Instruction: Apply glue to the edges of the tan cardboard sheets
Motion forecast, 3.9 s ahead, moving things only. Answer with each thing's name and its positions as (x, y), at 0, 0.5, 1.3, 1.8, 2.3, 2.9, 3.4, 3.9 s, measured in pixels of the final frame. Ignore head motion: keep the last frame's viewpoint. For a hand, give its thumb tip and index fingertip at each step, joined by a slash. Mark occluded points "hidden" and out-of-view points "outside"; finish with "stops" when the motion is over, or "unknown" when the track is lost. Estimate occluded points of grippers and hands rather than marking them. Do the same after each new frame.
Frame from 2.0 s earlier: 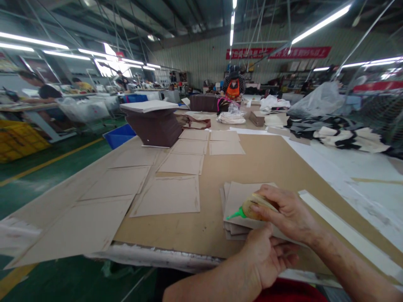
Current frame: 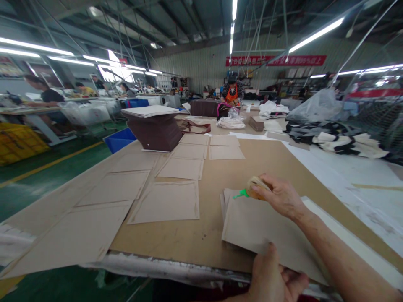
glue bottle with green nozzle: (256, 189) (256, 189) (283, 193) (274, 193) (321, 204) (336, 217) (332, 213) (357, 239)
right hand: (253, 185)/(256, 188) (255, 187)/(260, 191) (279, 190)/(286, 195) (272, 190)/(279, 195) (317, 200)/(321, 206) (328, 213)/(326, 215) (329, 213)/(326, 213) (354, 240)/(345, 237)

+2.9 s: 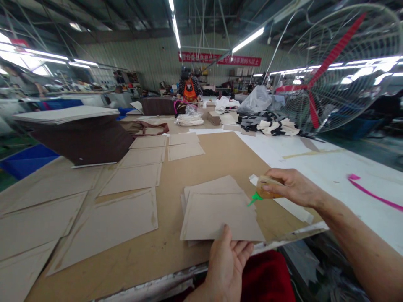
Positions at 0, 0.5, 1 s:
glue bottle with green nozzle: (267, 188) (265, 185) (279, 200)
right hand: (261, 186)/(262, 188) (263, 186)/(263, 187) (277, 201)/(274, 201)

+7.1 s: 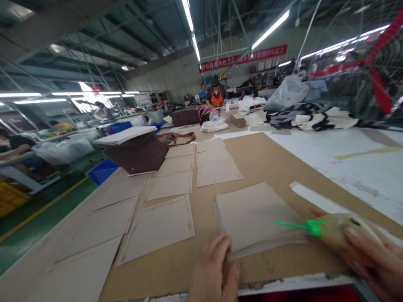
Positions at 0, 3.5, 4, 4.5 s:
glue bottle with green nozzle: (340, 232) hidden (295, 226) (252, 222)
tan cardboard sheet: (257, 214) (259, 230) (255, 218) (249, 211)
left hand: (232, 265)/(232, 239) (258, 244)/(277, 256) (265, 240)/(279, 241) (264, 240)/(276, 246)

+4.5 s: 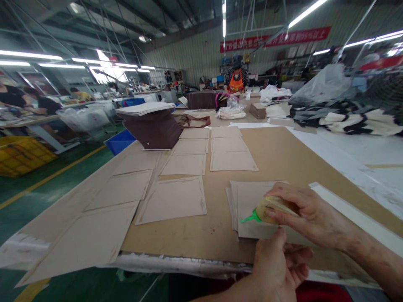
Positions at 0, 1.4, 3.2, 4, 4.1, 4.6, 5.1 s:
glue bottle with green nozzle: (274, 211) (268, 193) (311, 178) (327, 180) (330, 180) (312, 178) (315, 184)
tan cardboard sheet: (263, 201) (282, 218) (279, 216) (278, 217) (278, 217) (261, 214) (261, 215)
left hand: (275, 230)/(288, 238) (279, 226)/(287, 236) (274, 226)/(290, 238) (278, 226)/(293, 238) (276, 226)/(290, 238) (262, 225)/(271, 234) (262, 225)/(270, 232)
right hand: (268, 213)/(268, 212) (263, 191)/(266, 196) (307, 173)/(313, 179) unknown

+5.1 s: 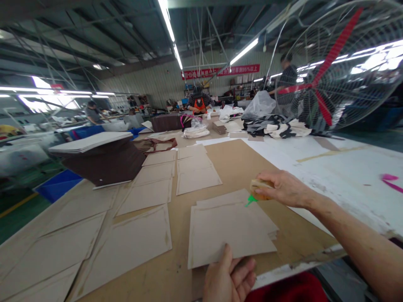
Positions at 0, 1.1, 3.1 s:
glue bottle with green nozzle: (259, 190) (297, 224) (300, 225)
right hand: (256, 191)/(259, 191) (285, 222)/(286, 225) (295, 226)/(288, 224)

